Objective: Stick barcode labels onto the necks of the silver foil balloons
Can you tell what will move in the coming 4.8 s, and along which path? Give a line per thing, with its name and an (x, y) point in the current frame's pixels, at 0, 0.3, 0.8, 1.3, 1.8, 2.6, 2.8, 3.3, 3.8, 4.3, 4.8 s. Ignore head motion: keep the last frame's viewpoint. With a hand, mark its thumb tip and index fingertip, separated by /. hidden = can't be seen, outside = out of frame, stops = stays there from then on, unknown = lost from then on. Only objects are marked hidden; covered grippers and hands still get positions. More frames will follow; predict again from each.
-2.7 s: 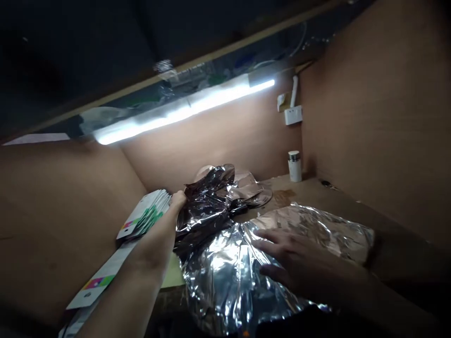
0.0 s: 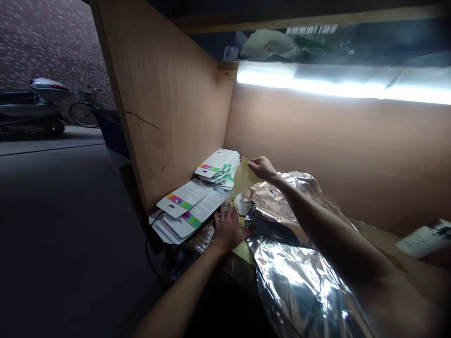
yellow barcode label sheet: (244, 178) (249, 227) outside outside outside outside outside outside outside outside outside
left hand: (250, 227)/(237, 207) (236, 236)/(249, 235) outside outside outside outside outside outside outside outside outside
right hand: (250, 164)/(252, 172) (261, 258)/(258, 261) outside outside outside outside outside outside outside outside outside

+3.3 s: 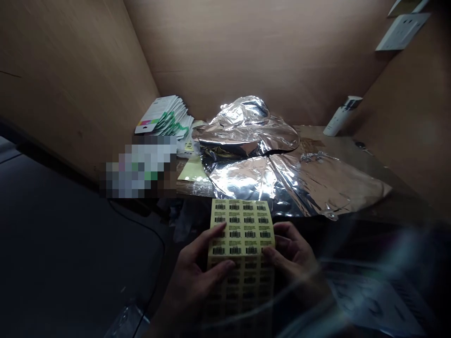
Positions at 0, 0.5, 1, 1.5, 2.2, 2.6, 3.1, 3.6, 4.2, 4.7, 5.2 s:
yellow barcode label sheet: (241, 255) (243, 250) (248, 274) (254, 271) (251, 269) (243, 265) (230, 250) (242, 225) (234, 219) (245, 214) (222, 228)
silver foil balloon: (271, 173) (271, 173) (271, 173) (271, 173) (271, 173) (271, 173) (271, 173) (269, 170) (261, 161) (267, 128) (248, 126)
left hand: (233, 259)/(218, 219) (232, 253)/(223, 223) (243, 232)/(233, 217) (248, 230)/(243, 241) (244, 233)/(240, 244) (239, 232)/(235, 242) (243, 222)/(239, 227) (250, 214)/(254, 213) (246, 209)/(245, 211) (248, 207)/(256, 195) (223, 195)/(217, 203)
right hand: (266, 245)/(264, 233) (258, 267)/(252, 254) (262, 237)/(251, 235) (269, 242)/(257, 233) (268, 203)/(269, 209) (265, 204)/(273, 199) (272, 206)/(276, 207) (273, 190)/(286, 194) (306, 172)/(300, 175) (293, 118)/(296, 120) unknown

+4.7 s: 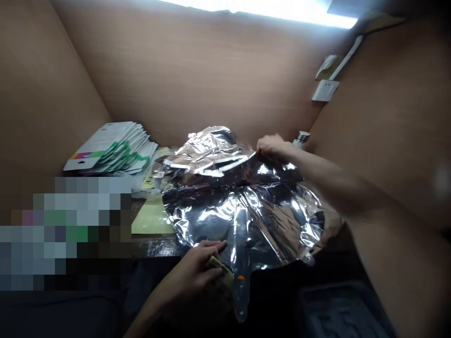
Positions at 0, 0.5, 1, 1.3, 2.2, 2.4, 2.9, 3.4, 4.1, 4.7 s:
yellow barcode label sheet: (217, 284) outside outside outside (213, 322) (197, 317) (163, 308) (163, 303) (155, 300) (173, 301)
silver foil balloon: (236, 164) (214, 177) stops
silver foil balloon: (243, 225) (243, 225) (243, 225) (243, 225) (243, 225) (243, 225) (243, 225) (243, 225) (232, 219) (236, 216)
left hand: (221, 271)/(230, 250) (185, 275)/(177, 285) (196, 301)/(188, 312) (197, 308)/(190, 317) (212, 308)/(226, 305) (210, 297)/(230, 294) (221, 296)/(231, 291) (224, 295)/(232, 283) (213, 287)/(224, 288) (224, 299)/(226, 310)

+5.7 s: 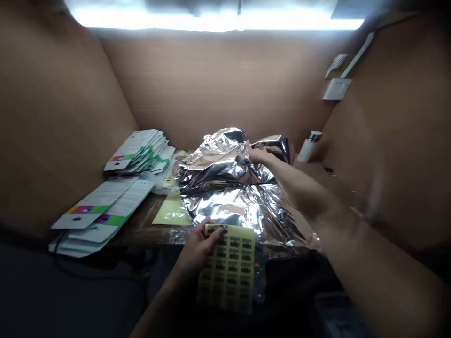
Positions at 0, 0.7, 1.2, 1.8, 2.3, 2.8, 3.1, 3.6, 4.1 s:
yellow barcode label sheet: (228, 268) (221, 295) (239, 337) (238, 318) (244, 294) (230, 295) (221, 297) (222, 309) (227, 332)
silver foil balloon: (250, 211) (250, 211) (250, 211) (250, 211) (245, 212) (234, 169) (224, 163) (224, 173) (224, 173)
left hand: (225, 227)/(219, 234) (226, 245)/(224, 263) (233, 271)/(236, 250) (233, 267)/(239, 250) (240, 270)/(247, 266) (249, 278)/(250, 287) (218, 248)/(214, 263) (220, 251)/(223, 275) (221, 260)/(232, 281)
right hand: (243, 150)/(245, 141) (239, 263)/(229, 251) (254, 249)/(256, 254) (263, 245)/(270, 247) (263, 239)/(273, 245) (248, 155)/(251, 159) (228, 161)/(228, 165) (231, 267)/(216, 255) (247, 267)/(243, 271)

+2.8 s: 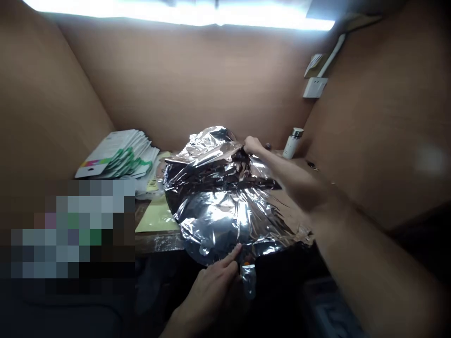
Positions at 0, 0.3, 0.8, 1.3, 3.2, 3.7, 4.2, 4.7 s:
yellow barcode label sheet: (221, 299) (211, 302) (212, 315) outside hidden (215, 295) (228, 336) outside
silver foil balloon: (222, 169) (210, 163) (210, 173) (210, 173) hidden hidden hidden hidden
silver foil balloon: (236, 223) (236, 223) (236, 223) (236, 223) hidden (213, 174) stops
left hand: (240, 278)/(242, 287) (207, 251)/(204, 267) (208, 255)/(212, 279) (210, 264)/(223, 284) (241, 291)/(242, 301) (199, 248)/(204, 250) (218, 272)/(217, 283) (221, 267)/(216, 288)
right hand: (236, 154)/(239, 157) (215, 160)/(216, 164) (221, 270)/(205, 258) (237, 268)/(233, 272) unknown

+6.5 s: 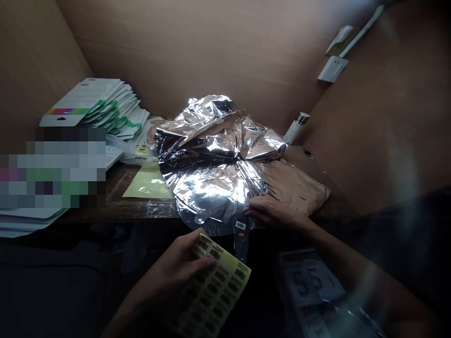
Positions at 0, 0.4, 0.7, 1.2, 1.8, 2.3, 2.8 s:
yellow barcode label sheet: (211, 286) (230, 265) (212, 259) (189, 252) (207, 255) (214, 274) (213, 282)
silver foil balloon: (238, 188) (234, 188) (227, 183) (219, 172) (206, 132) (211, 138) (211, 138)
left hand: (217, 259)/(217, 250) (223, 258)/(240, 245) (220, 245)/(235, 245) (236, 244)/(242, 241) (205, 226)/(196, 231) (212, 232)/(206, 237) (214, 238)/(208, 244)
right hand: (248, 217)/(252, 219) (249, 214)/(257, 218) (252, 206)/(262, 209) (249, 179)/(259, 178) (217, 135)/(215, 138) (244, 235)/(231, 221) (254, 233)/(251, 233)

